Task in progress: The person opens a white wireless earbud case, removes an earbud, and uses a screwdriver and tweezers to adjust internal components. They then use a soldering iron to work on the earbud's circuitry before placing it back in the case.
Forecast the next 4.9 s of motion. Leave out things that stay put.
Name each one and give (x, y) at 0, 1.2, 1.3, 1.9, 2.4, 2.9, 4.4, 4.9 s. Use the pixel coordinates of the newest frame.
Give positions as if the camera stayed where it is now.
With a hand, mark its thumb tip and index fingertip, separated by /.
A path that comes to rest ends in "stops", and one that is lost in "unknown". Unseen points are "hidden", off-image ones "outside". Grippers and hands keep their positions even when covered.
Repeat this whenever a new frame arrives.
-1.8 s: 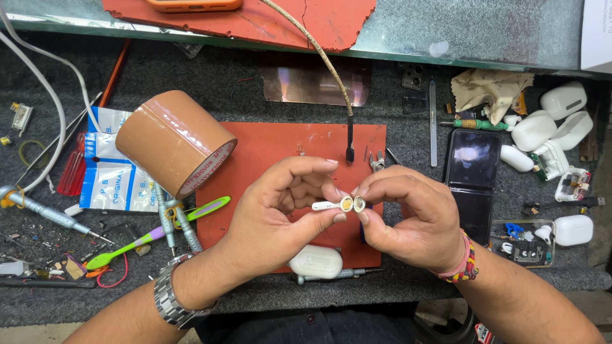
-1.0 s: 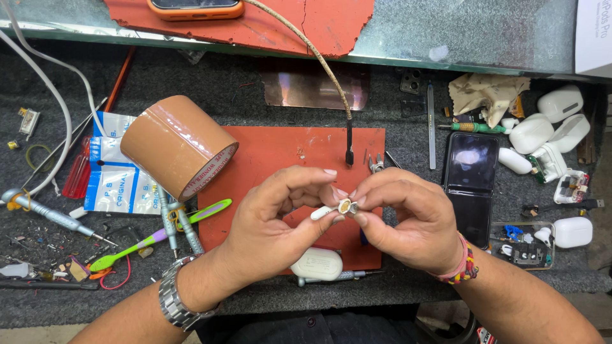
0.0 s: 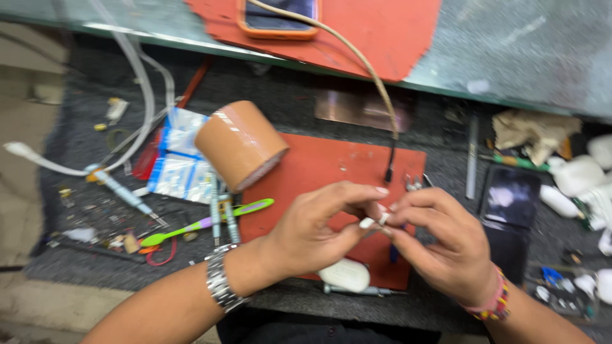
white wireless earbud: (374, 222) (382, 238) (381, 241) (376, 242) (371, 244) (361, 235) (365, 243) (373, 257)
small beige tape strip: hidden hidden hidden hidden (393, 244) (383, 238) (380, 244) (396, 251)
left hand: (368, 225)/(383, 190) (377, 248)/(395, 207) (380, 250)/(396, 210) (374, 250)/(389, 206) (373, 268)/(391, 215) (366, 249)/(380, 235) (375, 254)/(379, 241) (376, 259)/(389, 255)
right hand: (390, 234)/(392, 217) (398, 240)/(403, 234) (399, 244)/(404, 237) (396, 250)/(401, 242) (398, 255)/(414, 248) (389, 250)/(394, 237) (393, 252)/(394, 248) (405, 252)/(402, 253)

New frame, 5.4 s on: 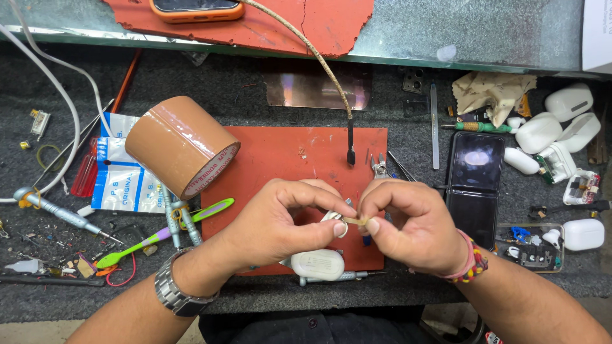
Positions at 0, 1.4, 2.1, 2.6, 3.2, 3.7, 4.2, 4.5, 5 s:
white wireless earbud: (337, 224) (349, 262) (309, 176) (313, 167) (321, 177) stops
small beige tape strip: (355, 222) (367, 245) (328, 166) (329, 158) (334, 179) (336, 180) stops
tiny yellow earbud battery: hidden (347, 248) (304, 163) (311, 158) (327, 174) (325, 174) (331, 175) stops
left hand: (340, 232)/(353, 221) (335, 255)/(349, 237) (297, 179)/(308, 161) (310, 178)/(314, 161) (325, 190)/(326, 177) (317, 180)/(318, 163) outside outside unknown
right hand: (369, 225)/(369, 224) (378, 238)/(373, 240) (391, 172)/(388, 165) (366, 188)/(369, 159) (364, 178)/(362, 161) (387, 153)/(385, 144) (394, 121)/(396, 107) (390, 122)/(392, 112) (389, 124)/(390, 116)

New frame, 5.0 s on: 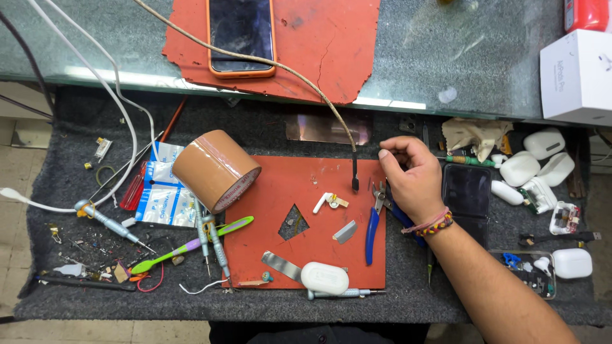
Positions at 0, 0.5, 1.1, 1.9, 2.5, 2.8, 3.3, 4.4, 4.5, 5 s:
white wireless earbud: (327, 200) (327, 200) (327, 200) (341, 208) (356, 245) (358, 250) (359, 249) stops
black corded soldering iron: hidden hidden (507, 248) (448, 216) (446, 232) (447, 228) (446, 224) (444, 220) (444, 220) (451, 222)
small beige tape strip: (341, 203) (341, 203) (341, 203) (351, 202) (367, 237) (370, 241) (370, 239) (369, 236) stops
tiny yellow earbud battery: (334, 197) (334, 197) (334, 197) (338, 193) (358, 226) stops
right hand: (383, 154)/(385, 147) (398, 174)/(405, 164) (450, 285)/(461, 252) (444, 216)/(457, 216) (424, 238)/(444, 229) (421, 232)/(438, 226) (420, 227)/(434, 219) (416, 223)/(431, 215) (415, 223)/(431, 215) (426, 225)/(440, 217)

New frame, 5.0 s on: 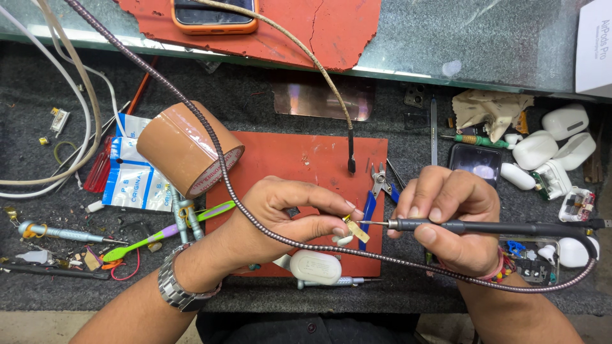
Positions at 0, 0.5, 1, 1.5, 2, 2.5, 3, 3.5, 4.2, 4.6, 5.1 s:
white wireless earbud: (343, 238) (343, 217) (359, 221) (355, 218) (357, 220) (345, 221) (350, 229) (345, 235) (345, 244) (354, 247) (349, 241)
black corded soldering iron: (453, 226) (457, 228) (424, 222) (446, 208) (497, 132) (524, 142) (457, 245) (468, 234) (414, 253) (418, 249) (472, 213)
small beige tape strip: (359, 232) (358, 212) (367, 212) (386, 180) (492, 71) (477, 91) (477, 91) hidden hidden hidden hidden
tiny yellow earbud battery: (347, 219) (343, 205) (348, 216) (346, 212) (348, 211) (342, 206) (343, 211) (347, 218) (354, 225) (357, 228) (349, 216)
left hand: (338, 229)/(350, 216) (336, 216)/(343, 201) (342, 230)/(346, 215) (342, 226)/(345, 210) (342, 222)/(350, 206) (336, 218)/(341, 200) (333, 220)/(341, 206) (337, 226)/(346, 212) (344, 232)/(352, 225) (345, 233)/(355, 224) (337, 220)/(346, 211)
right hand: (423, 228)/(440, 219) (441, 249)/(428, 217) (373, 215)/(388, 206) (405, 181)/(425, 177) (506, 81)/(507, 92) (496, 106)/(509, 110) (440, 248)/(430, 239) (459, 251)/(445, 224) (365, 249)/(383, 249) (365, 243)/(391, 248) (507, 217)/(453, 213)

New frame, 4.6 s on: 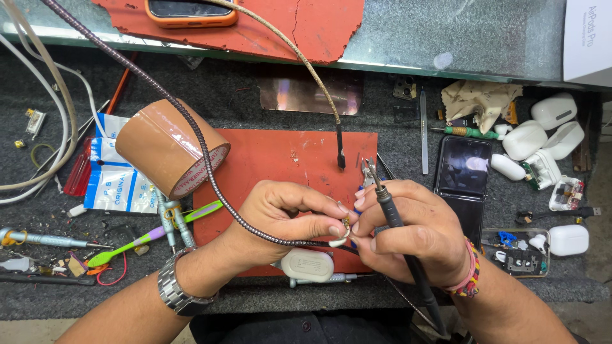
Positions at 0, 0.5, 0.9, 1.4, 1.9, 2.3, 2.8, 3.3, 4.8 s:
white wireless earbud: (339, 238) (336, 230) (335, 238) (334, 240) (333, 240) (335, 239) (309, 208) stops
black corded soldering iron: (404, 239) (455, 201) (438, 227) (435, 226) (433, 220) (435, 219) (439, 216) (416, 213) (356, 242)
tiny yellow earbud battery: (345, 221) (336, 209) (338, 216) (338, 217) (337, 217) (339, 217) (325, 176) (312, 180) hidden
left hand: (333, 226)/(343, 217) (324, 213)/(334, 204) (327, 222)/(335, 211) (327, 225)/(336, 213) (326, 224)/(335, 213) (328, 223)/(336, 212) (321, 188)/(326, 177) (301, 191)/(305, 178) (343, 275)/(373, 278)
right hand: (352, 235)/(377, 238) (488, 203)/(436, 201) (397, 235)/(415, 226) (393, 232)/(410, 225) (392, 226)/(406, 220) (393, 226)/(408, 220) (393, 211)/(408, 206) (367, 199)/(382, 192) (364, 222)/(349, 194)

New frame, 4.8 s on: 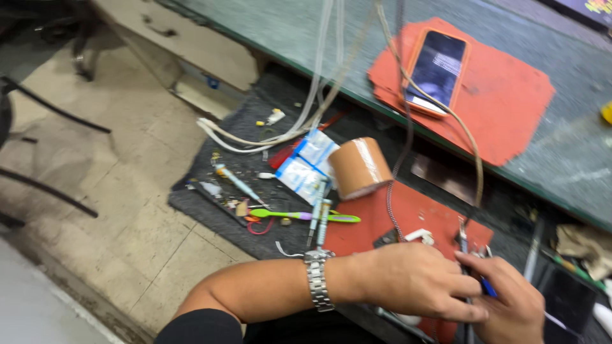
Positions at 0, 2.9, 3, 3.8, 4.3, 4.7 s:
white wireless earbud: (419, 236) (419, 236) (419, 236) (427, 250) (428, 245) (424, 243)
right hand: (466, 286)/(467, 255) outside outside (538, 257)/(540, 256) (583, 274)/(589, 276) (577, 273)/(580, 271)

